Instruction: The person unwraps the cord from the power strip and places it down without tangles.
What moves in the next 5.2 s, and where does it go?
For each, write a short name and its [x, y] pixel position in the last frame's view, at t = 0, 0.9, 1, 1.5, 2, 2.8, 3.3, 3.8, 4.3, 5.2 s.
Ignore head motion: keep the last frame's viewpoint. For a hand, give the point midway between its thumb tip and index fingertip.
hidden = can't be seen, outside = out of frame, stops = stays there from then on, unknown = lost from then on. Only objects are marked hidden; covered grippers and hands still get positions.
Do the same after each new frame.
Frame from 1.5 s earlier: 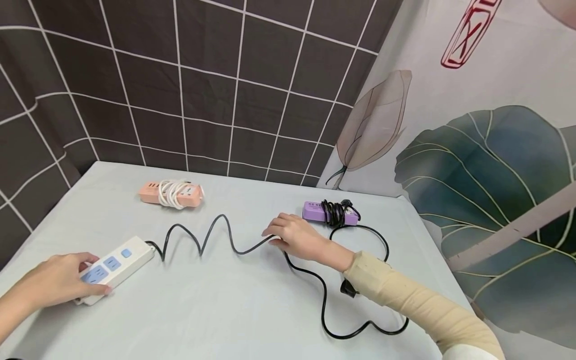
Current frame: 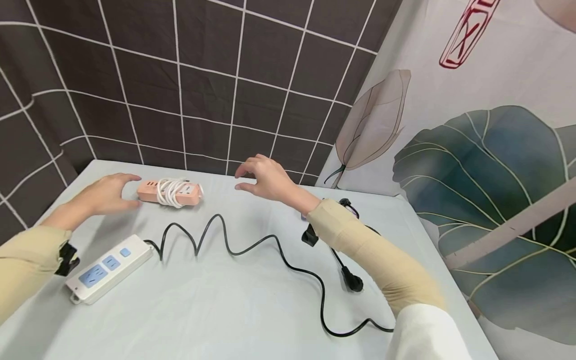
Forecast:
pink power strip with white cord: [169, 192] [172, 193] [173, 193] [173, 194] [176, 194] [185, 191] [191, 193] [193, 195] stops
left hand: [139, 189] [154, 191] [155, 192] [159, 196] [161, 197] [173, 192] [180, 192] [181, 193] stops
right hand: [239, 183] [223, 172] [221, 172] [216, 172] [212, 174] [206, 173] [194, 174] [194, 178] [196, 181] [203, 180]

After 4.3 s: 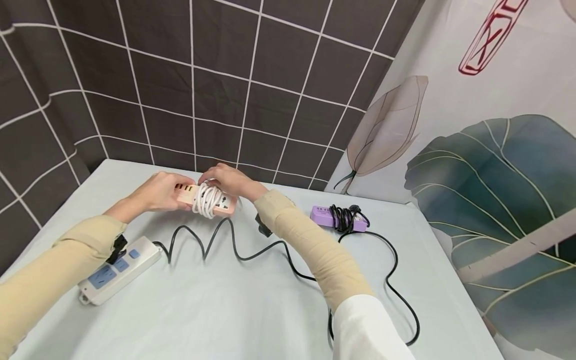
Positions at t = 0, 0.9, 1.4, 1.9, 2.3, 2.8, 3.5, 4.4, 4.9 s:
pink power strip with white cord: [205, 200] [206, 196] [207, 195] [206, 194] [203, 192] [200, 187] [200, 183] [203, 195] [204, 198]
left hand: [193, 198] [194, 195] [196, 194] [195, 193] [192, 191] [187, 186] [185, 185] [190, 194] [192, 198]
right hand: [206, 184] [213, 182] [217, 183] [211, 186] [210, 187] [215, 195] [239, 204] [251, 192] [253, 185]

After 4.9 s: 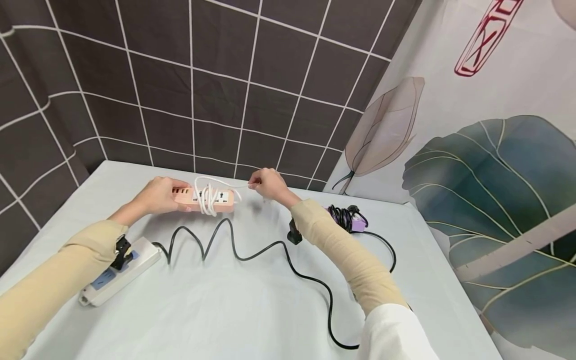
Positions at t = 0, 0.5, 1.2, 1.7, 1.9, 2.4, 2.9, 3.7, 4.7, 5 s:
pink power strip with white cord: [203, 199] [200, 198] [195, 193] [192, 191] [192, 189] [187, 185] [185, 181] [186, 176] [184, 172] [185, 172]
left hand: [191, 198] [187, 197] [181, 194] [179, 191] [177, 191] [173, 188] [171, 185] [169, 180] stops
right hand: [252, 186] [253, 183] [254, 194] [256, 202] [256, 206] [258, 216] [262, 218] [267, 213] stops

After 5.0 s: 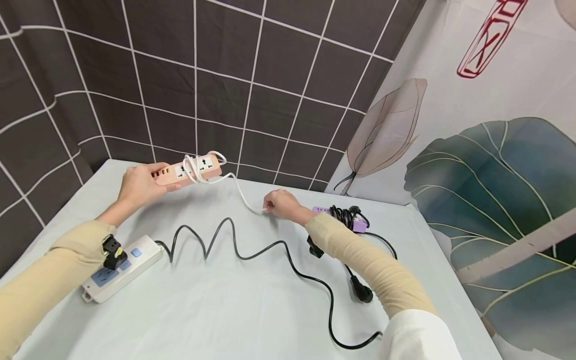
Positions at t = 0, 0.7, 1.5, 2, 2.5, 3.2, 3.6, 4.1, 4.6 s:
pink power strip with white cord: [188, 171] [194, 172] [199, 174] [202, 174] [204, 177] [204, 181] [198, 182] [186, 182] [176, 178]
left hand: [174, 175] [179, 176] [186, 177] [189, 178] [190, 180] [191, 183] [184, 184] [173, 185] [163, 182]
right hand: [270, 210] [259, 202] [240, 181] [236, 188] [243, 184] [252, 179] [257, 177] [261, 181] [261, 192]

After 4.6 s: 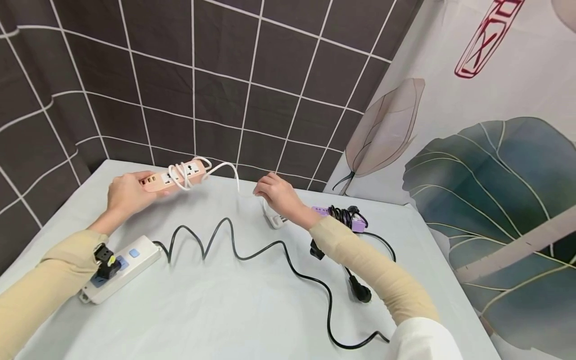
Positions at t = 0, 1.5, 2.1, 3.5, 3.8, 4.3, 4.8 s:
pink power strip with white cord: [175, 178] [193, 190] [195, 199] [183, 190] [184, 190] [190, 191] [196, 195]
left hand: [161, 182] [181, 191] [183, 199] [168, 190] [168, 189] [175, 190] [182, 193]
right hand: [259, 192] [257, 186] [262, 185] [271, 209] [260, 195] [243, 174] [242, 180]

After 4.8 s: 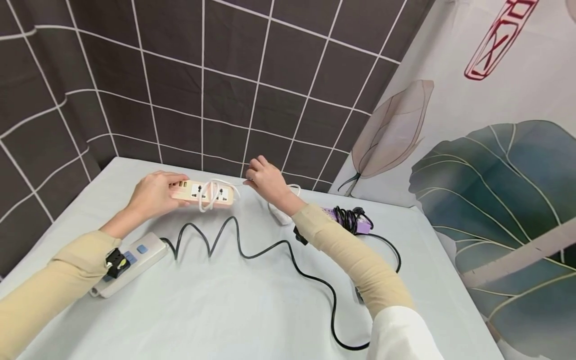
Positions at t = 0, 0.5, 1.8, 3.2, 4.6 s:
pink power strip with white cord: [203, 193] [205, 195] [192, 184] [195, 184] [196, 195]
left hand: [189, 191] [190, 193] [175, 184] [182, 185] [184, 194]
right hand: [249, 179] [249, 182] [256, 192] [266, 181] [276, 159]

